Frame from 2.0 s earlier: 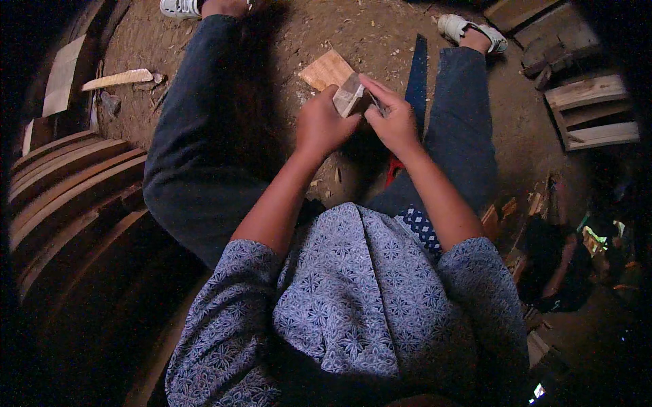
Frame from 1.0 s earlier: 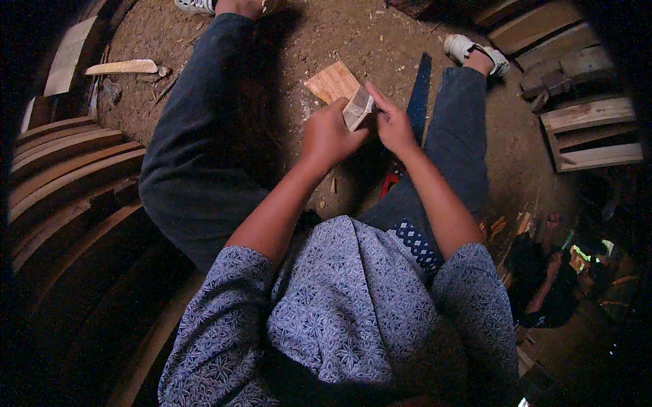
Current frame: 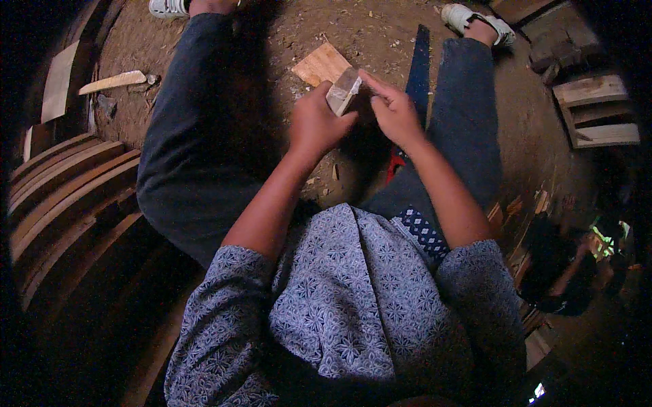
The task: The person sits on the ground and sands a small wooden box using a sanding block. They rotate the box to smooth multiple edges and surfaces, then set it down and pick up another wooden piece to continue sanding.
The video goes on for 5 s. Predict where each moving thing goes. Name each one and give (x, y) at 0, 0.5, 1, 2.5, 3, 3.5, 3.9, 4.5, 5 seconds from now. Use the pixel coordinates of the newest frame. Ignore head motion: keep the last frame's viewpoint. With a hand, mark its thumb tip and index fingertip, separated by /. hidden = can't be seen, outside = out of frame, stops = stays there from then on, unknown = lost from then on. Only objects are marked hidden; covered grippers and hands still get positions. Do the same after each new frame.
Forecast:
folded piece of sandpaper: (369, 89) (363, 80) (351, 87) (374, 83) (361, 81) (362, 81) (356, 78) (361, 94) (358, 78)
right hand: (376, 98)/(363, 72) (372, 92)/(356, 70) (366, 98)/(343, 75) (373, 87)/(359, 67) (372, 91)/(352, 70) (369, 90)/(353, 69) (367, 91)/(347, 67) (363, 100)/(347, 73) (370, 90)/(350, 71)

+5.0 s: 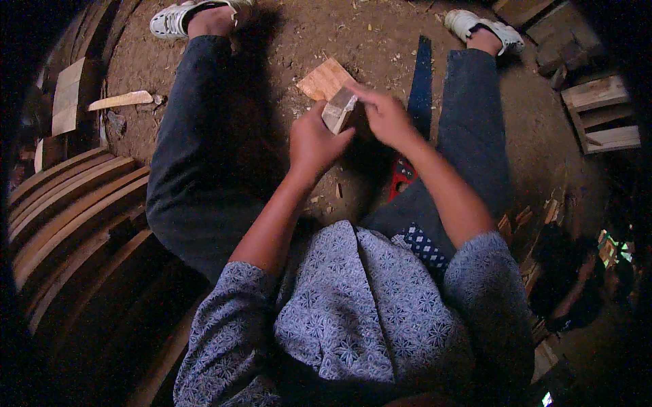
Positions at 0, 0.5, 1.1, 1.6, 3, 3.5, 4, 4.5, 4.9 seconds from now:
folded piece of sandpaper: (358, 96) (362, 97) (342, 107) (348, 101) (366, 98) (357, 100) (388, 105) (356, 101) (364, 111)
left hand: (350, 130)/(331, 107) (352, 132)/(334, 109) (345, 128)/(327, 110) (348, 125)/(331, 105) (352, 130)/(334, 112) (351, 130)/(333, 113) (353, 138)/(339, 116) stops
right hand: (370, 107)/(349, 88) (374, 109)/(349, 86) (362, 121)/(334, 99) (365, 114)/(340, 92) (372, 102)/(350, 85) (368, 110)/(348, 89) (394, 109)/(384, 99) (379, 127)/(359, 103) (381, 125)/(355, 98)

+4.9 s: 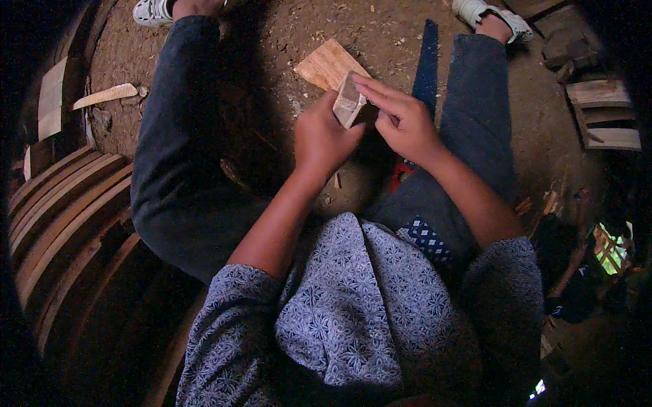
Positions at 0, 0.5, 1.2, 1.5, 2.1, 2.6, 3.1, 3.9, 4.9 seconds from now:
small wooden box: (349, 101) (346, 102) (349, 103) (351, 101) (351, 101) (346, 103) (347, 103) (366, 125) (364, 135)
folded piece of sandpaper: (369, 99) (357, 86) (368, 95) (380, 86) (368, 86) (361, 96) (361, 89) (427, 72) (438, 85)
left hand: (359, 124)/(342, 102) (358, 121)/(341, 99) (358, 123)/(341, 102) (361, 125)/(344, 102) (360, 124)/(343, 103) (354, 126)/(337, 104) (358, 124)/(340, 102) (369, 160)/(349, 144) (376, 174)/(376, 166)
right hand: (386, 114)/(359, 84) (373, 98)/(346, 70) (387, 107)/(357, 83) (391, 89)/(381, 77) (380, 97)/(357, 71) (379, 113)/(350, 84) (380, 101)/(351, 73) (435, 79)/(426, 57) (431, 82)/(428, 69)

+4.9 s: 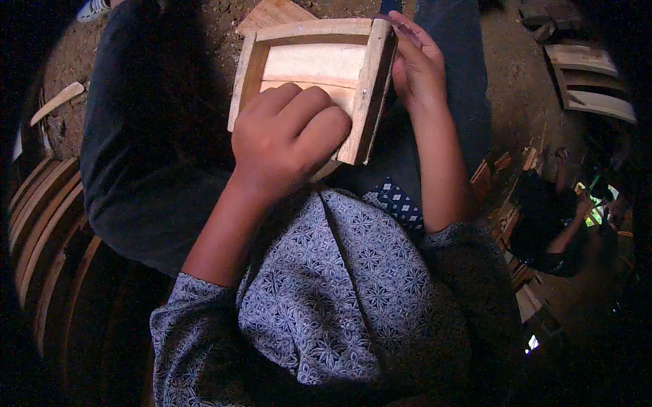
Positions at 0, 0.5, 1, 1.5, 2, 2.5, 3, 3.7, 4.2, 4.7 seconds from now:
small wooden box: (311, 86) (285, 64) (260, 57) (248, 55) (248, 55) (235, 55) (214, 56) (268, 64) (271, 65) (278, 63)
folded piece of sandpaper: (404, 33) (321, 36) (296, 50) (278, 47) (276, 45) hidden hidden (301, 44) (296, 47) (312, 39)
left hand: (330, 133)/(328, 122) (294, 87)/(279, 62) (271, 73)/(258, 48) (259, 69)/(246, 47) (259, 69)/(248, 48) (252, 64)/(235, 42) (238, 60)/(219, 40) (279, 80)/(256, 62) (290, 81)/(267, 62) (289, 82)/(269, 62)
right hand: (397, 29)/(393, 16) (334, 42)/(323, 22) (301, 62)/(282, 38) (290, 64)/(270, 36) (288, 61)/(266, 37) (269, 57)/(253, 40) (252, 59)/(234, 46) (304, 60)/(277, 40) (314, 62)/(283, 40) (319, 46)/(305, 32)

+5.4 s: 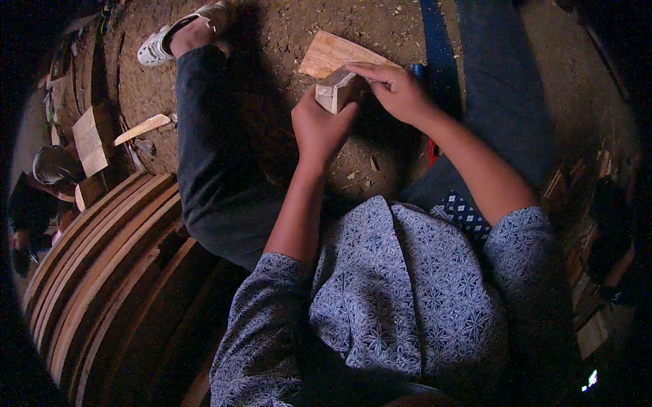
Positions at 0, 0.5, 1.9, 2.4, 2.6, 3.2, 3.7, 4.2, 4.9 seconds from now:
small wooden box: (336, 91) (335, 91) (329, 97) (341, 88) (340, 78) (338, 87) (338, 92) (334, 92) (339, 92)
folded piece of sandpaper: (366, 76) (357, 73) (342, 82) (365, 69) (366, 58) (354, 73) (345, 84) (347, 84) (357, 75)
right hand: (368, 80)/(351, 66) (365, 82)/(344, 66) (366, 86)/(333, 71) (374, 78)/(349, 63) (373, 67)/(356, 53) (365, 79)/(339, 64) (372, 94)/(336, 74) (367, 85)/(335, 71) (370, 79)/(339, 66)

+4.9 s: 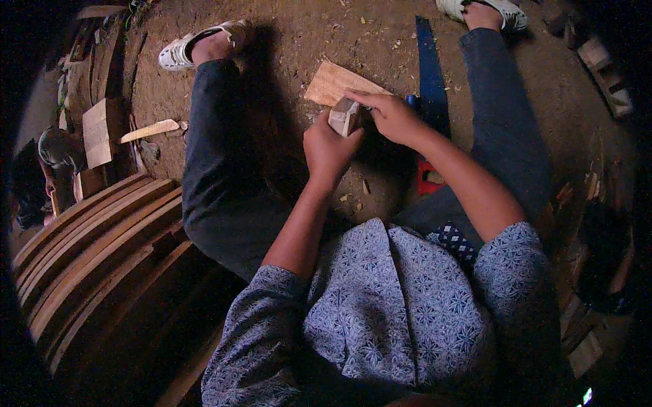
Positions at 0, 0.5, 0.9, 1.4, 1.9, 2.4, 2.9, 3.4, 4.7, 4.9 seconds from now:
small wooden box: (344, 117) (347, 115) (347, 114) (346, 116) (346, 117) (341, 117) (344, 116) (348, 114) (367, 108) (365, 107)
folded piece of sandpaper: (362, 103) (366, 102) (372, 96) (364, 106) (352, 117) (355, 112) (365, 103) (366, 99) (380, 95) (380, 95)
left hand: (358, 128)/(339, 114) (359, 130)/(340, 115) (360, 129)/(342, 115) (362, 129)/(344, 114) (359, 130)/(341, 115) (358, 130)/(339, 114) (357, 129)/(337, 113) (360, 128)/(342, 112) (377, 126)/(357, 106) (375, 125)/(357, 104)
right hand: (373, 108)/(346, 93) (375, 110)/(351, 90) (375, 100)/(361, 88) (373, 114)/(350, 98) (369, 118)/(347, 106) (369, 113)/(350, 101) (371, 106)/(355, 96) (373, 107)/(353, 91) (394, 103)/(368, 88) (391, 99)/(367, 86)

